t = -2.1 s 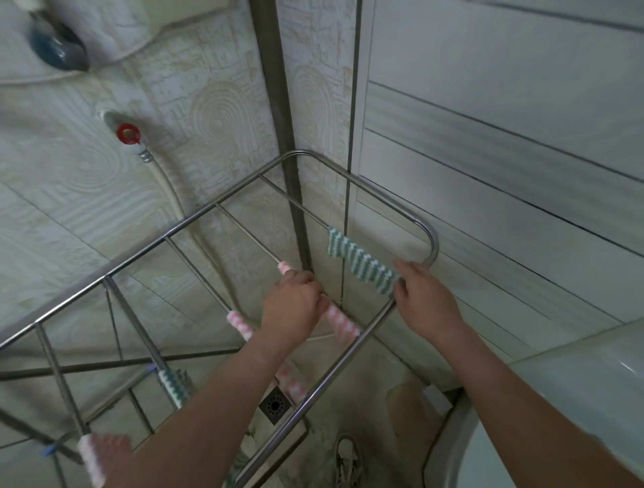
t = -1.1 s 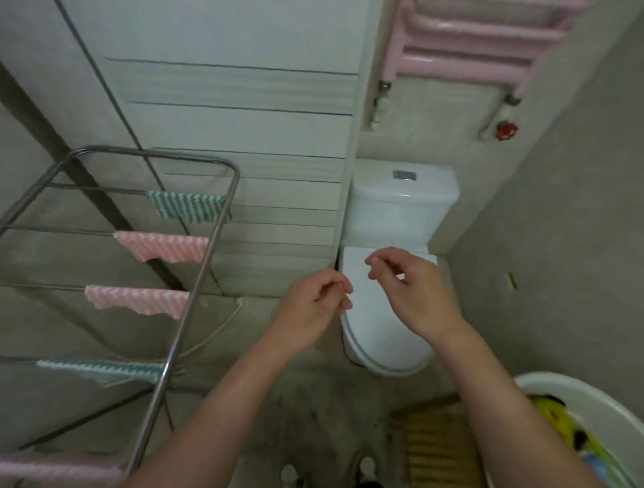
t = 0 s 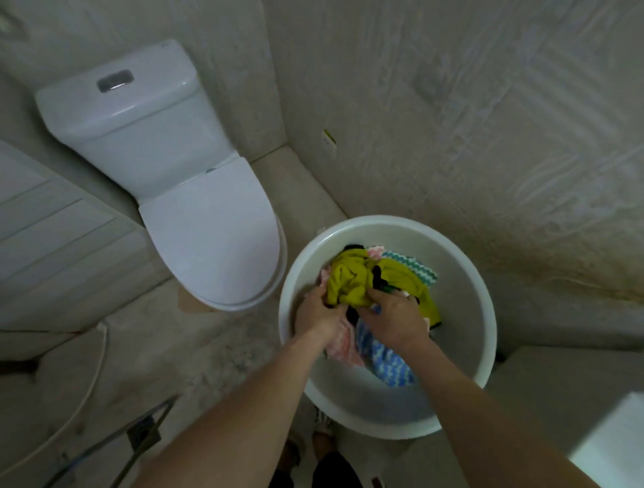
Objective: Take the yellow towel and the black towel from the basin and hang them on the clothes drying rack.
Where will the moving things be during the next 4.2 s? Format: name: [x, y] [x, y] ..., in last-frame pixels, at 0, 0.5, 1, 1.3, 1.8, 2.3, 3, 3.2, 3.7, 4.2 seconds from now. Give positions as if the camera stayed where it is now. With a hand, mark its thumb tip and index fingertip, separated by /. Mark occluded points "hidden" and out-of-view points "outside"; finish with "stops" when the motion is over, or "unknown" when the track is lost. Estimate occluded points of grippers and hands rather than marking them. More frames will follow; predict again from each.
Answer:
yellow and black towel: [350, 278] [365, 262] [370, 312] [336, 291] [351, 310] outside outside outside hidden hidden
yellow and black towel: [408, 284] [429, 279] [428, 277] [426, 275] [423, 271] [291, 348] outside outside hidden hidden
left hand: [347, 303]/[339, 296] [308, 274]/[312, 268] [383, 324]/[368, 313] [351, 295]/[346, 304] [348, 265]/[361, 260] [138, 423]/[176, 400] outside unknown
right hand: [354, 304]/[366, 300] [440, 248]/[426, 250] [382, 261]/[377, 270] [380, 270]/[378, 268] [402, 205]/[389, 215] [189, 305]/[117, 312] unknown

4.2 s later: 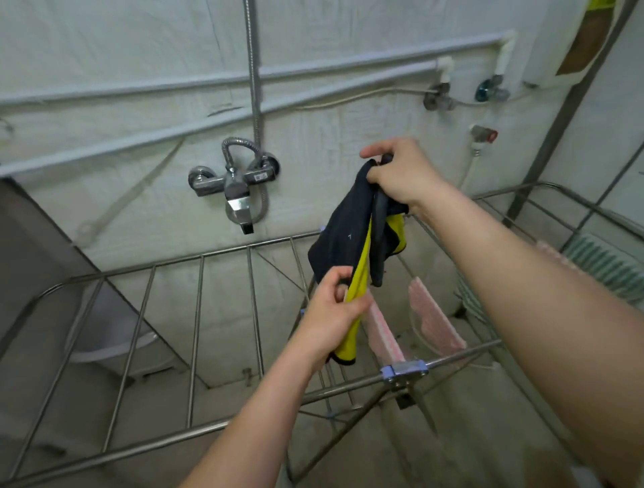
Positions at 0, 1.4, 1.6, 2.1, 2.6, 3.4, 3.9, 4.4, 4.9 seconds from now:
yellow and black towel: [347, 247] [299, 335] [304, 327] [311, 322] [311, 328] [310, 316] [307, 314] [335, 304] [295, 319]
yellow and black towel: [394, 229] [310, 380] [314, 381] [330, 397] [351, 394] [342, 390] [340, 395] [364, 384] [335, 363]
left hand: [374, 295]/[368, 278] [302, 310]/[303, 314] [287, 276]/[294, 282] [298, 298]/[291, 281] [311, 289]/[301, 283] [304, 374]/[301, 370] [302, 319]/[316, 312] [342, 243]/[353, 233] [268, 277]/[280, 279]
right hand: [370, 172]/[357, 152] [307, 383]/[291, 379] [307, 381]/[290, 379] [303, 366]/[291, 363] [329, 375]/[343, 374] [302, 357]/[319, 357] [308, 368]/[326, 353] [355, 338]/[357, 341] [284, 372]/[292, 378]

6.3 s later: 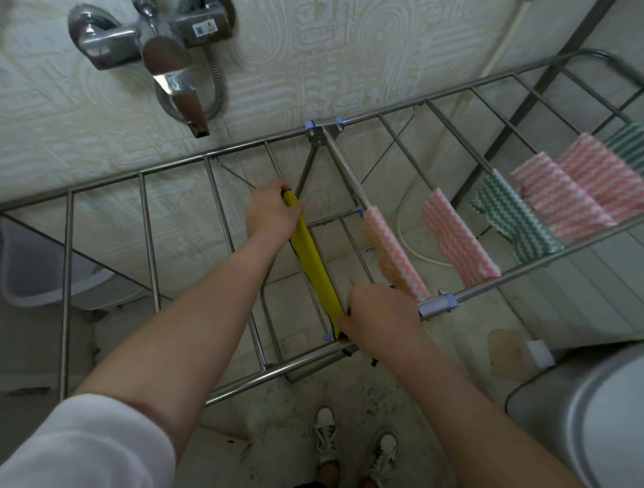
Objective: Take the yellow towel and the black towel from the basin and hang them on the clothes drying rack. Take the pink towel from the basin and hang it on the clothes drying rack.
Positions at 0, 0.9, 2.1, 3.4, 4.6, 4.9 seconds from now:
yellow and black towel: [313, 264] [326, 290] stops
yellow and black towel: hidden [392, 289] [197, 288] [232, 301] hidden hidden
left hand: [303, 197]/[287, 188] [357, 273]/[369, 276] [180, 260]/[181, 228] [263, 315]/[226, 245] outside outside
right hand: [344, 311]/[362, 318] [384, 247]/[366, 238] [222, 420]/[206, 396] [246, 349]/[254, 329] outside outside

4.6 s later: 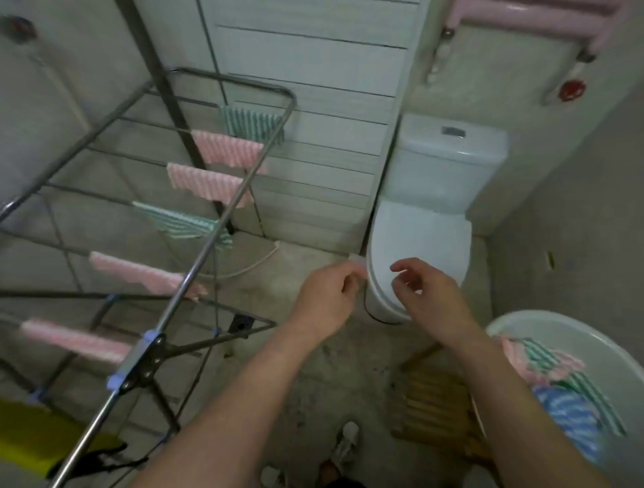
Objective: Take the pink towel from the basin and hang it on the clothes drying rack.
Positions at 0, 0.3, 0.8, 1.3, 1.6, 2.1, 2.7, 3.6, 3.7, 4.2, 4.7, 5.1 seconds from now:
pink zigzag towel: [515, 357] [515, 357] [523, 359] [542, 348] [563, 325] [458, 325] [112, 473] outside outside outside outside outside
pink zigzag towel: hidden hidden [531, 379] [562, 368] [582, 363] [492, 355] [265, 425] outside outside outside outside outside
left hand: [351, 282]/[367, 278] [459, 323]/[472, 322] [509, 370]/[503, 365] [530, 352]/[526, 335] [538, 324]/[535, 308] [429, 301]/[434, 287] [107, 392]/[136, 354] outside outside outside outside outside
right hand: [393, 280]/[388, 271] [507, 337]/[508, 321] [513, 384]/[520, 391] [585, 361]/[567, 352] [598, 313]/[557, 313] [455, 308]/[460, 289] [183, 402]/[130, 364] outside outside outside outside outside

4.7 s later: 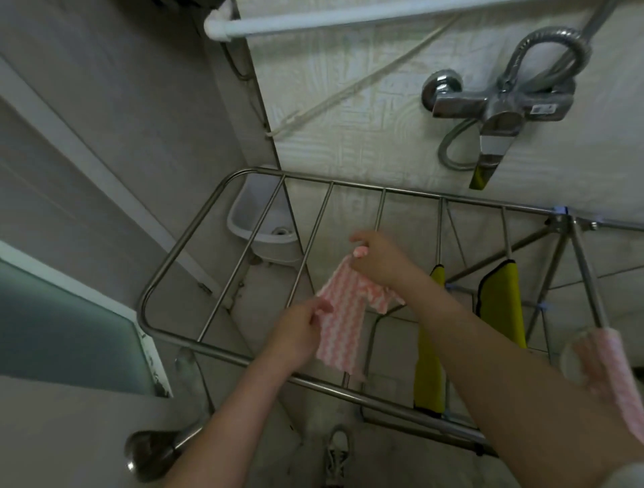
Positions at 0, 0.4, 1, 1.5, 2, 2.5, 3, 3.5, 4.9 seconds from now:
pink zigzag towel: [342, 314] [356, 330] [352, 331] [353, 349] [349, 342] stops
pink zigzag towel: [382, 297] [393, 312] [401, 319] [405, 299] [386, 288] [316, 279] [304, 295] [276, 305] [287, 313]
left hand: [314, 316]/[333, 307] [349, 334]/[341, 312] [356, 368]/[359, 314] [366, 332]/[372, 280] [384, 224]/[386, 241] [329, 208]/[331, 212] [265, 306]/[291, 285] [251, 328]/[248, 320] [373, 336]/[376, 302]
right hand: [353, 261]/[348, 245] [360, 279]/[372, 266] [368, 274]/[376, 276] [418, 280]/[405, 268] [407, 241]/[399, 234] [337, 255]/[341, 261] [330, 242]/[325, 236] [278, 248]/[272, 236] [395, 326]/[387, 295]

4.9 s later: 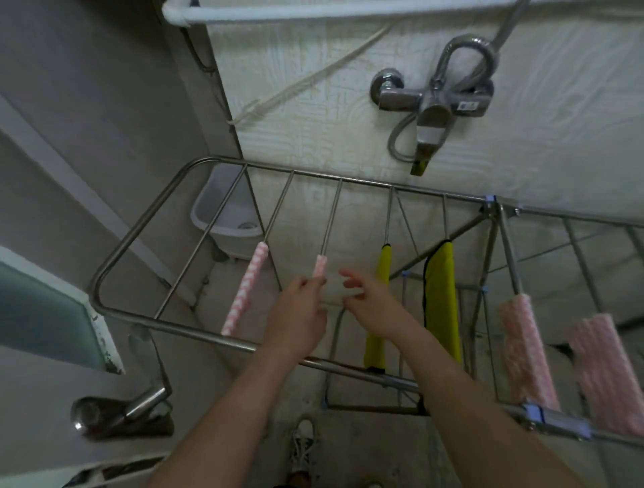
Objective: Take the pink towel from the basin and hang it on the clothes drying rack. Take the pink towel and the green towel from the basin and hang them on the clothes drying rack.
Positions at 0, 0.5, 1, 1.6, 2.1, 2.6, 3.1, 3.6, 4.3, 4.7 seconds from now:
left hand: [325, 305]/[327, 275] [554, 343]/[574, 354] outside outside outside unknown
right hand: [345, 296]/[338, 270] [535, 360]/[523, 359] outside outside outside unknown

